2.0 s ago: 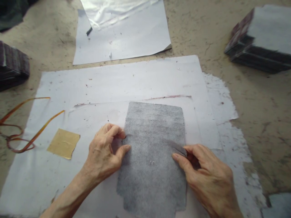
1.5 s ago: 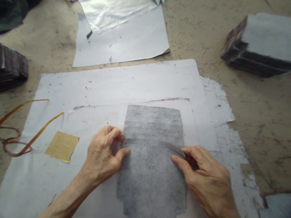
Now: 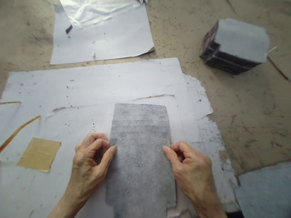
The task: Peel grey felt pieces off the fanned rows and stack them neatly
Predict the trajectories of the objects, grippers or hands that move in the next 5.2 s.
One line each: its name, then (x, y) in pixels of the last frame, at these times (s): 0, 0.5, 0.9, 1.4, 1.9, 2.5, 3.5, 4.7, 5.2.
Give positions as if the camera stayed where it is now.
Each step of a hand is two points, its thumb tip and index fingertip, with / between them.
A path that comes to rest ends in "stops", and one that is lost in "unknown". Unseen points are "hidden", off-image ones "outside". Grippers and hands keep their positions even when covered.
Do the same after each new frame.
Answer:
left hand: (113, 146)/(109, 150) (112, 143)/(118, 129) (115, 145)/(109, 147) (113, 143)/(106, 153) (114, 144)/(109, 149) (117, 139)/(113, 137) (114, 145)/(106, 155) (144, 154)/(139, 125) (128, 131)/(127, 119)
right hand: (168, 145)/(171, 156) (170, 143)/(165, 131) (168, 144)/(172, 149) (170, 141)/(173, 154) (169, 142)/(173, 152) (166, 140)/(169, 135) (168, 148)/(171, 159) (145, 149)/(153, 128) (161, 132)/(164, 121)

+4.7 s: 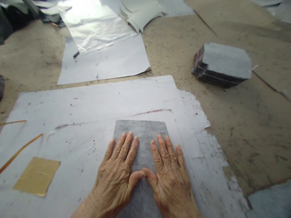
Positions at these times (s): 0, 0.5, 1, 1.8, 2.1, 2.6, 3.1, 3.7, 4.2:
left hand: (144, 172)/(138, 140) (127, 147)/(126, 135) (113, 159)/(109, 164) (114, 157)/(111, 164) (113, 159)/(105, 155) (150, 165)/(142, 134) (149, 163)/(142, 133) (150, 165)/(143, 134) (149, 165)/(146, 135)
right hand: (145, 166)/(152, 143) (160, 147)/(162, 136) (168, 160)/(173, 167) (168, 158)/(172, 170) (171, 158)/(177, 158) (161, 141)/(164, 130) (166, 152)/(176, 172) (169, 155)/(175, 174) (171, 145)/(175, 140)

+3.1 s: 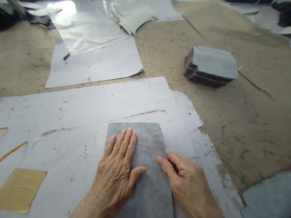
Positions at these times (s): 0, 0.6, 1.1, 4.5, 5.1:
right hand: (161, 154)/(171, 174) (164, 157)/(170, 176) (165, 146)/(169, 142) unknown

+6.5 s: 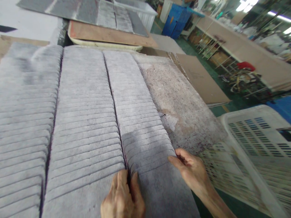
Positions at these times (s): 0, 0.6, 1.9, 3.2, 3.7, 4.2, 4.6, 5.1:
fanned stack of grey felt pieces: (156, 177) (156, 184) (160, 181) (156, 174) (156, 173) (156, 171) (154, 171) (154, 170)
left hand: (131, 173)/(130, 178) (130, 180)/(130, 170) (148, 203)/(143, 183) unknown
right hand: (169, 155)/(173, 161) (168, 155)/(171, 159) (170, 154)/(178, 160) stops

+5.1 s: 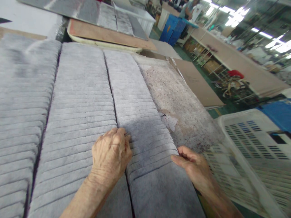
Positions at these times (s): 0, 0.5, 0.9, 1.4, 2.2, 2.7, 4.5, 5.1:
fanned stack of grey felt pieces: (156, 172) (156, 170) (155, 173) (160, 176) (159, 176) (157, 176) (151, 165) (151, 165)
left hand: (123, 136)/(123, 143) (124, 137)/(124, 142) (124, 152)/(124, 137) (150, 213)/(147, 189) (149, 214)/(145, 189) (149, 217)/(145, 190) (146, 195)/(140, 172) (144, 194)/(140, 171)
right hand: (173, 155)/(182, 162) (172, 154)/(179, 161) (171, 154)/(177, 160) (170, 154)/(177, 159) (170, 156)/(173, 157) (173, 158)/(176, 152) unknown

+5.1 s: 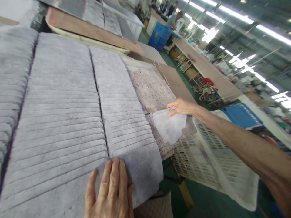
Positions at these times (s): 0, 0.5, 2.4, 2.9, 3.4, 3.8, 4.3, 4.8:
thin bunch of notched grey felt pieces: (170, 125) (164, 117) (167, 118) stops
left hand: (128, 183)/(124, 162) (128, 182)/(124, 162) (127, 186)/(126, 165) (125, 183)/(125, 162) (126, 180)/(123, 161) (130, 180)/(127, 163) (130, 170)/(130, 166) (133, 170)/(137, 159)
right hand: (166, 108)/(169, 112) (158, 119)/(157, 108) unknown

